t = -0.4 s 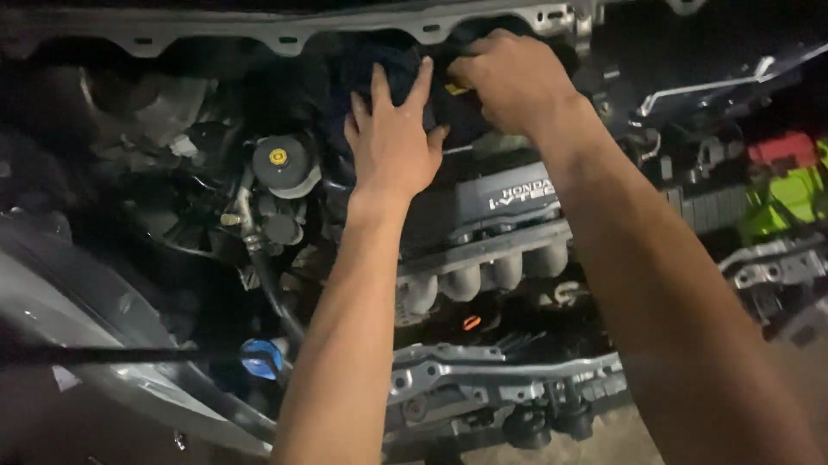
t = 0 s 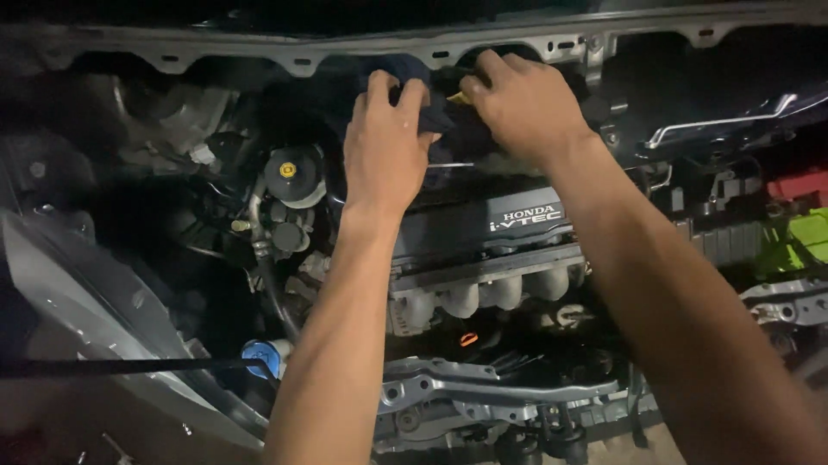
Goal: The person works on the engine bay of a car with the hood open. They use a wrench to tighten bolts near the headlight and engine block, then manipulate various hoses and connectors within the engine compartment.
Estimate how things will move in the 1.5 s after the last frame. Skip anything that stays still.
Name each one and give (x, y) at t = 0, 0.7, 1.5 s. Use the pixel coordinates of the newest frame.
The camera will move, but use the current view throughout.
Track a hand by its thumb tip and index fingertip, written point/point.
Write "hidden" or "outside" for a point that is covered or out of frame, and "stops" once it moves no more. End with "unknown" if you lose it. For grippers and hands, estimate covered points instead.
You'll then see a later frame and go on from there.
dark blue cloth: (395, 97) (378, 83) (680, 246)
yellow paintbrush: (463, 98) (552, 51) (694, 150)
left hand: (430, 134)/(421, 96) (402, 153)/(390, 141) (649, 262)/(659, 229)
right hand: (492, 100)/(475, 82) (552, 104)/(583, 57) (761, 150)/(723, 122)

